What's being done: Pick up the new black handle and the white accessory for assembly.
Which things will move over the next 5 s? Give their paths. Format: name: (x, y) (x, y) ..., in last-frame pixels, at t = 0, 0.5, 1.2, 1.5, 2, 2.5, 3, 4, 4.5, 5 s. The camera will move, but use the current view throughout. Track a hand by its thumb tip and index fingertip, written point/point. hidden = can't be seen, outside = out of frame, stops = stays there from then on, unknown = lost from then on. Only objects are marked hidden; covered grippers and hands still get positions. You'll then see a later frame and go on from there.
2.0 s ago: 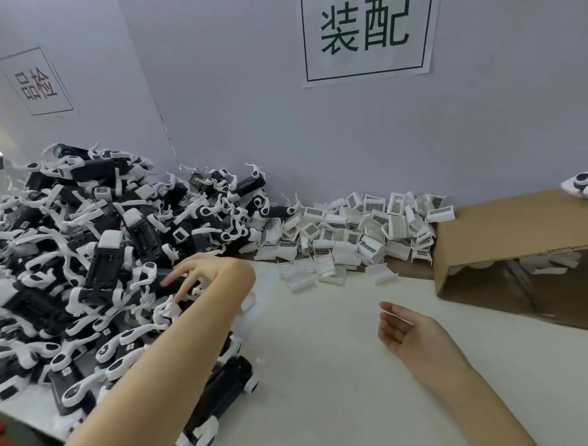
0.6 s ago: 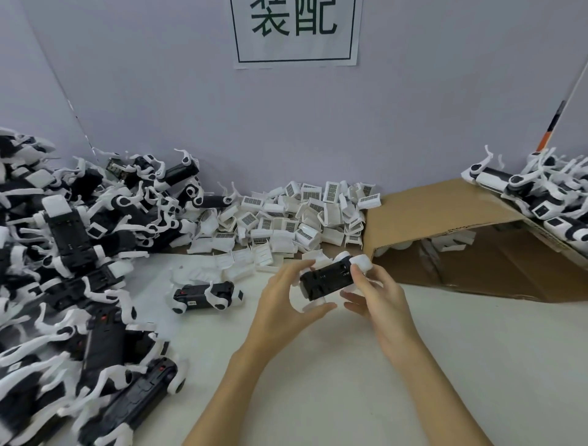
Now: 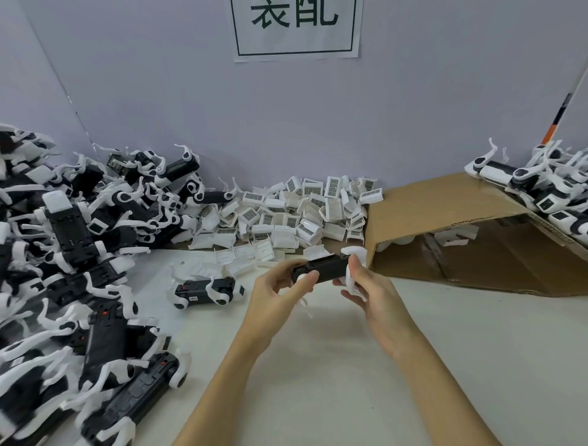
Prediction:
black and white robot dog body: (326, 269) (345, 288) (334, 268) (341, 277) (323, 269) (322, 270) (311, 275) (309, 285) (272, 266) (288, 276)
white cover with barcode: (316, 252) (316, 252) (316, 252) (316, 252) (316, 252) (316, 252) (316, 252) (316, 252) (315, 255) (332, 270)
left hand: (316, 273)/(315, 262) (344, 310)/(351, 257) (327, 282)/(308, 262) (352, 321)/(324, 269) (314, 272)/(302, 251) (288, 252)/(302, 243) (300, 272)/(302, 245) (287, 261)/(288, 282) (245, 253)/(260, 265) (269, 254)/(271, 271)
right hand: (348, 256)/(330, 277) (361, 255)/(342, 264) (362, 256)/(341, 251) (330, 284)/(330, 268) (324, 281)/(337, 243) (352, 259)/(328, 270) (324, 302)/(327, 271) (332, 265)/(321, 288) (333, 270)/(323, 247) (331, 265)/(334, 265)

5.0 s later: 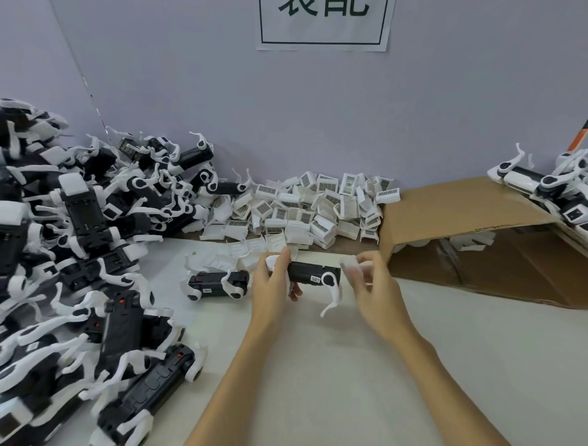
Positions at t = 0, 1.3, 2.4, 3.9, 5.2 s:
black and white robot dog body: (305, 273) (329, 292) (341, 303) (329, 280) outside
white cover with barcode: (351, 269) (333, 285) (344, 298) (337, 277) hidden
left hand: (287, 250)/(288, 267) (308, 251)/(322, 272) (314, 260)/(328, 265) (331, 265)/(322, 269) (286, 248)/(316, 273)
right hand: (351, 264)/(353, 265) (323, 307)/(328, 268) (350, 291)/(347, 312) (335, 297)/(337, 266) (552, 144)/(492, 157)

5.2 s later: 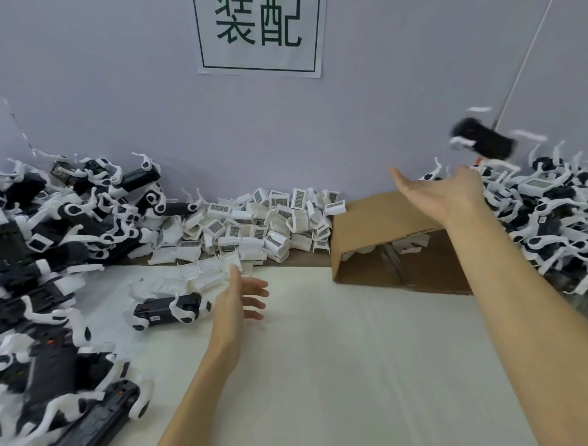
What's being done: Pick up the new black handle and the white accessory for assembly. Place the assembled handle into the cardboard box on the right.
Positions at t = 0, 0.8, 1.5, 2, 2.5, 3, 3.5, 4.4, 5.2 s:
black and white robot dog body: (168, 310) (182, 298) (291, 282) (281, 288) (283, 289) (274, 299) (283, 299) (288, 303) (292, 290)
left hand: (234, 265)/(267, 287) (219, 296)/(204, 262) (286, 283)/(278, 263) (268, 271)/(264, 280) (256, 266)/(268, 285) (256, 281)/(260, 284) (269, 274)/(268, 272) (259, 269)/(274, 264) (292, 295)/(284, 269)
right hand: (453, 159)/(411, 170) (299, 299)/(286, 298) (311, 272)/(307, 277) (306, 279)/(298, 295) (298, 292)/(296, 280) (294, 279)/(296, 276) (310, 271)/(298, 292) (309, 299)/(290, 284) (315, 274)/(310, 271)

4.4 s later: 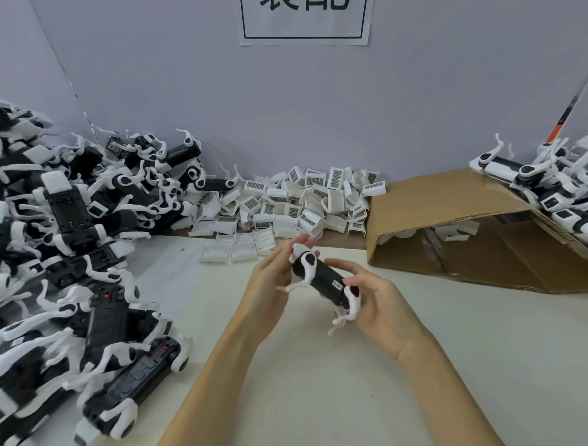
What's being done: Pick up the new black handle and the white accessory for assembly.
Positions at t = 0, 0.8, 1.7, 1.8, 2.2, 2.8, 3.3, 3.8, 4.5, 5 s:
black and white robot dog body: (323, 280) (329, 267) (272, 273) (254, 268) (257, 268) (260, 269) (264, 269) (300, 284) (305, 286) (307, 283)
white cover with barcode: hidden hidden hidden hidden hidden hidden (320, 226) (327, 268) (316, 268) (312, 280)
white cover with barcode: hidden hidden hidden hidden hidden (300, 241) (301, 255) (301, 255) hidden hidden
left hand: (294, 245)/(309, 242) (327, 273)/(320, 246) (236, 238)/(263, 253) (207, 247)/(243, 253) (216, 252)/(247, 254) (220, 254)/(250, 256) (224, 251)/(255, 257) (265, 242)/(291, 264) (268, 243)/(295, 263) (296, 243)/(303, 262)
right hand: (344, 279)/(324, 262) (352, 254)/(346, 250) (291, 297)/(297, 266) (294, 266)/(289, 255) (300, 267)/(285, 241) (311, 245)/(311, 233) (329, 231)/(331, 227) (340, 270)/(332, 254) (319, 273)/(318, 262) (305, 294)/(310, 271)

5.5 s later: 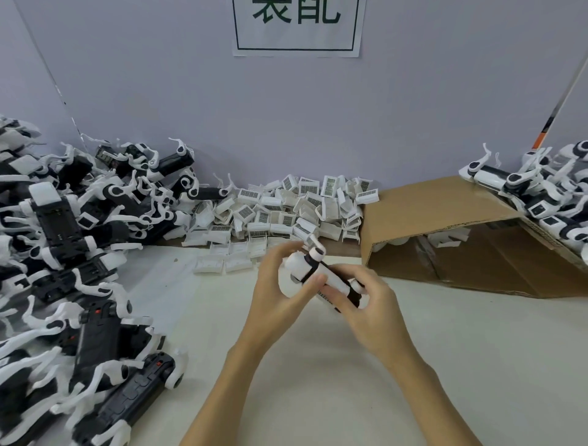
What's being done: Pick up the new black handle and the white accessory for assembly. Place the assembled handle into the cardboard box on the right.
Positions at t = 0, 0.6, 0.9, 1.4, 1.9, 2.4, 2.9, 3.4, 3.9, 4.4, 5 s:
black and white robot dog body: (324, 279) (322, 282) (318, 281) (321, 283) (323, 284) (323, 283) (327, 284) (319, 281) outside hidden hidden
black and white robot dog body: (129, 396) (129, 396) (129, 396) (129, 396) (129, 396) (129, 396) (129, 396) (129, 396) (129, 396) (129, 396) (155, 368)
left hand: (320, 272)/(308, 249) (320, 278)/(312, 260) (314, 274)/(312, 262) (317, 272)/(313, 268) (313, 272)/(308, 250) (318, 279)/(312, 259) (309, 264)/(320, 262) (308, 269)/(315, 263) (266, 248)/(304, 268) (226, 269)/(198, 259) (176, 271)/(188, 264)
right hand: (323, 285)/(325, 272) (326, 285)/(330, 269) (330, 289)/(329, 274) (331, 286)/(329, 273) (324, 296)/(329, 275) (322, 299)/(330, 277) (324, 297)/(325, 270) (324, 296)/(321, 274) (474, 166)/(463, 162) (327, 283)/(312, 287) (326, 284)/(312, 287)

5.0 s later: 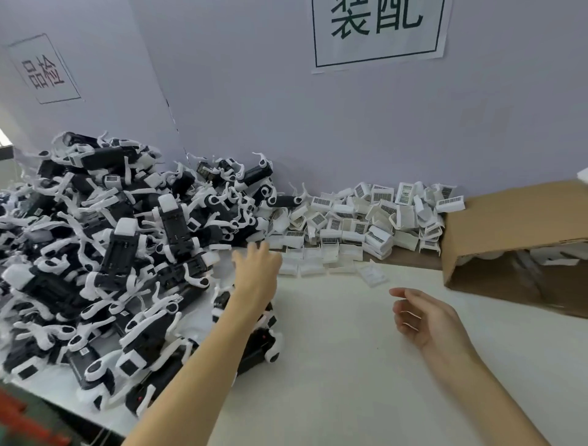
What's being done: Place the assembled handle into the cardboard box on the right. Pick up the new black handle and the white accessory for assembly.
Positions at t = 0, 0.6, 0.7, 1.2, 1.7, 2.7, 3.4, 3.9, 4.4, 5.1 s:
black and white robot dog body: hidden (407, 246) (394, 266) (404, 275) (410, 274) (408, 275) (409, 275) (407, 290) (416, 291) (401, 295)
black and white robot dog body: (248, 352) (265, 324) stops
black and white robot dog body: (230, 305) (315, 282) stops
left hand: (260, 271)/(269, 265) (422, 229)/(414, 223) (403, 236)/(395, 233) (381, 259)/(385, 260) (388, 264)/(387, 267) (375, 252)/(385, 251) (379, 261)/(390, 259) (381, 262)/(389, 275) (431, 308)/(417, 264) (393, 265)/(403, 265)
right hand: (404, 295)/(388, 297) (382, 291)/(398, 249) (391, 285)/(392, 265) (429, 270)/(428, 262) (437, 269)/(417, 279) (431, 285)/(420, 269) (427, 278)/(432, 257) (438, 313)/(419, 280) (439, 272)/(415, 289) (402, 301)/(391, 271)

